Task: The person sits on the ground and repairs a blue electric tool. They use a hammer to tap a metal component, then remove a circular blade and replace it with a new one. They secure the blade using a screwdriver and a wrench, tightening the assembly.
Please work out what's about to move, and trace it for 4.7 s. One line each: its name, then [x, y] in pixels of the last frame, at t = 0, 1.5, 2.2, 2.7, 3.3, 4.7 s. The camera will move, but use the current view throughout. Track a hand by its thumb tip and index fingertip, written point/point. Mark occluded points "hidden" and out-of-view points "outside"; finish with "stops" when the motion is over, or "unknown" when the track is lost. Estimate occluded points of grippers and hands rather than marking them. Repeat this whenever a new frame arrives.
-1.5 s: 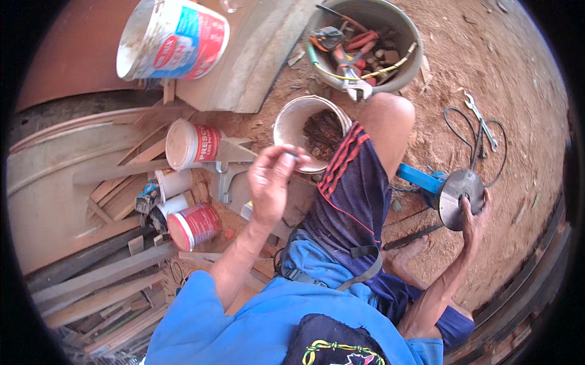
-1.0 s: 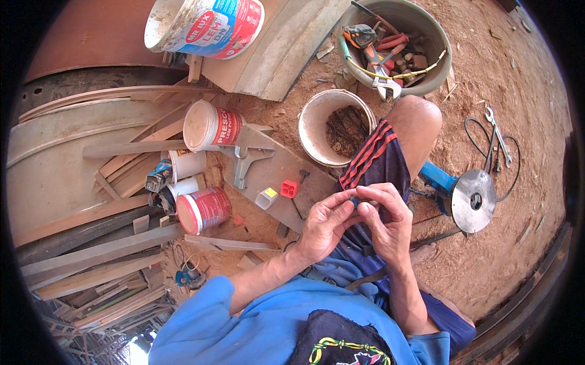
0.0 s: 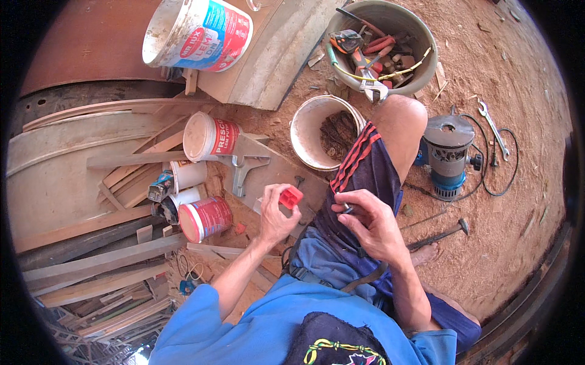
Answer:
red plastic bit case base: [291, 197] [336, 215] [242, 209] [259, 211] [260, 208] [408, 60]
clear bit case cover with yellow label: [263, 203] [263, 203] [263, 203] [266, 203] [267, 202] [397, 55]
small blue router bit with steel shank: [347, 209] [337, 218] [251, 210] hidden hidden hidden
left hand: [294, 206]/[287, 186] [322, 195]/[335, 205] [247, 204]/[242, 200] [266, 215]/[254, 201] [266, 208]/[252, 200] [320, 141]/[321, 137]
right hand: [342, 217]/[340, 198] [340, 221]/[336, 217] [335, 205]/[332, 197] [336, 206]/[333, 200] unknown

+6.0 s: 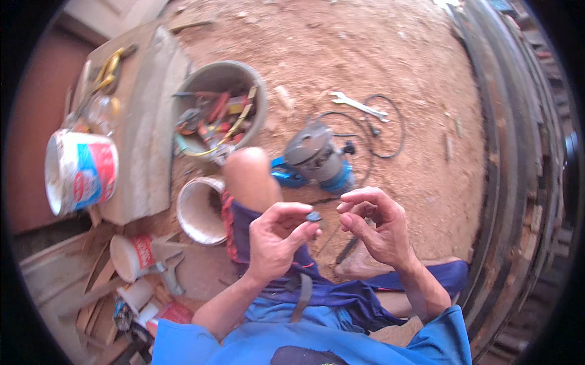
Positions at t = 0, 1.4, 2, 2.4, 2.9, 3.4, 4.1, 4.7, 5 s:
blue electric router with round metal base: [315, 159] [315, 159] [315, 159] [321, 156] [361, 187] stops
dark blue disc-head router bit: [314, 217] [409, 208] [347, 136] [309, 101] hidden hidden hidden hidden hidden
left hand: [310, 226]/[307, 210] [409, 204]/[410, 207] [365, 130]/[371, 134] [319, 94]/[318, 95] [353, 155]/[341, 145] [355, 174]/[343, 165] stops
right hand: [341, 219]/[342, 197] [407, 214]/[413, 206] [379, 180]/[380, 176] [316, 142]/[318, 154] [379, 198]/[374, 195] [378, 207]/[376, 211] [355, 192]/[359, 191] [356, 192]/[362, 191] [389, 190]/[391, 189]

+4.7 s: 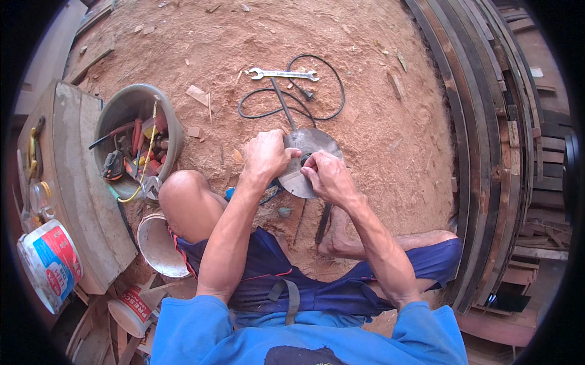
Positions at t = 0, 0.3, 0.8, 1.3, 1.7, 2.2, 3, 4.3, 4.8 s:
blue electric router with round metal base: [305, 164] [306, 163] [310, 161] [309, 162] [308, 162] [309, 161] [310, 159] [306, 163] [295, 155]
left hand: [300, 153]/[280, 146] [297, 152]/[280, 145] [295, 152]/[278, 144] [295, 152]/[276, 145] [296, 152]/[275, 146] [296, 152]/[276, 145] [297, 150]/[279, 144] [307, 135]/[286, 137] [301, 127]/[284, 127]
right hand: [304, 171]/[310, 167] [340, 157]/[342, 154] [339, 153]/[335, 153] [337, 154]/[338, 158] [338, 153]/[336, 161] [341, 152]/[339, 150] [332, 145]/[332, 151] [318, 150]/[319, 153] [318, 145]/[320, 147]

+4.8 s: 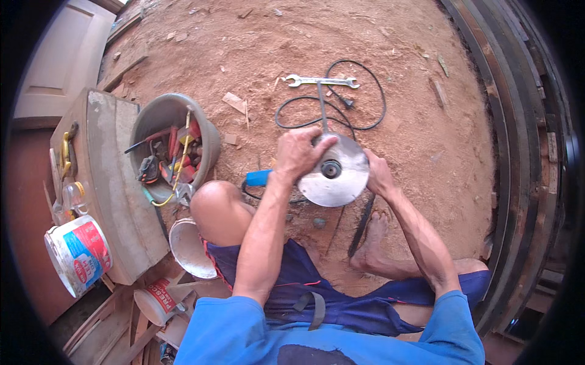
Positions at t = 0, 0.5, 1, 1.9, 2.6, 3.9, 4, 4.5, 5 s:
dark blue disc-head router bit: hidden hidden hidden hidden [321, 132] [363, 164] [351, 168] [341, 172] [340, 173]
left hand: [338, 140]/[321, 138] [330, 137]/[318, 138] [341, 145]/[328, 144] [329, 138]/[315, 137] [325, 137]/[321, 121] [335, 183]/[332, 160] [341, 183]/[334, 161] [344, 179]/[337, 165] [345, 180]/[338, 165]
right hand: [356, 157]/[359, 158] [358, 172]/[357, 164] [364, 187]/[366, 170] [362, 173]/[361, 170] [344, 143]/[348, 131] [364, 171]/[363, 162] [355, 171]/[352, 163] [348, 171]/[346, 163] [344, 173]/[341, 166]

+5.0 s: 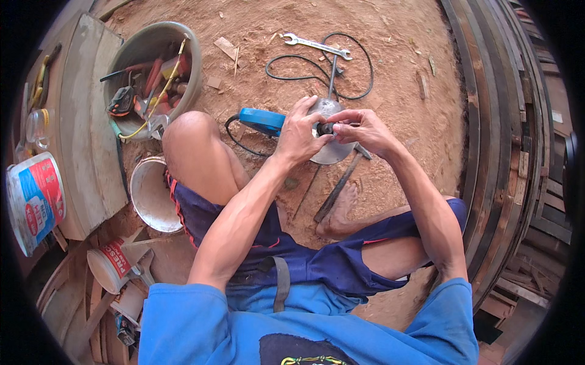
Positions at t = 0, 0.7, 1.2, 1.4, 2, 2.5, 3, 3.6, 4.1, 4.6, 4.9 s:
blue electric router with round metal base: [324, 133] [324, 134] [324, 133] [323, 132] [320, 131] [310, 126] [304, 117] [308, 114] stops
hammer with wooden handle: [342, 182] [342, 182] [342, 182] [342, 182] [342, 182] [342, 182] [345, 184] [340, 183] [382, 155] [364, 90] [363, 92]
dark blue disc-head router bit: [326, 129] [326, 129] [325, 127] [323, 127] [324, 125] [311, 118] [294, 95] [296, 89] [301, 89] stops
left hand: [329, 137]/[324, 122] [331, 135]/[325, 121] [329, 136]/[326, 121] [327, 137]/[326, 120] [323, 137]/[324, 118] [307, 123]/[312, 116] [294, 104]/[297, 97] [293, 97]/[299, 93] [300, 98]/[302, 92] stops
right hand: [333, 128]/[328, 122] [331, 126]/[330, 124] [332, 125]/[331, 123] [331, 127]/[328, 124] [343, 122]/[340, 115] [334, 125]/[335, 125] [357, 150]/[357, 152] [338, 176]/[352, 175] [378, 137]/[384, 138] [361, 92]/[362, 83] [355, 93]/[356, 81]

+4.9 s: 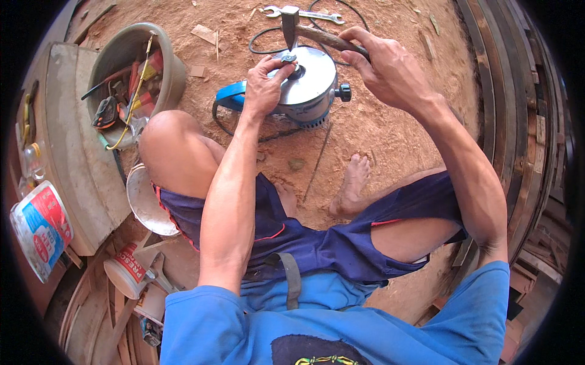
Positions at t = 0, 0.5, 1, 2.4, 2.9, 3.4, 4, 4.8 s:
hammer with wooden handle: [347, 46] [343, 49] [336, 49] [340, 51] [340, 52] [340, 47] [338, 58] [337, 48]
right hand: [347, 54]/[347, 41] [341, 54]/[339, 42] [336, 54]/[334, 42] [334, 55]/[336, 42] [333, 53]/[334, 41] [337, 50]/[337, 37] [334, 58]/[336, 46] [336, 52]/[337, 42]

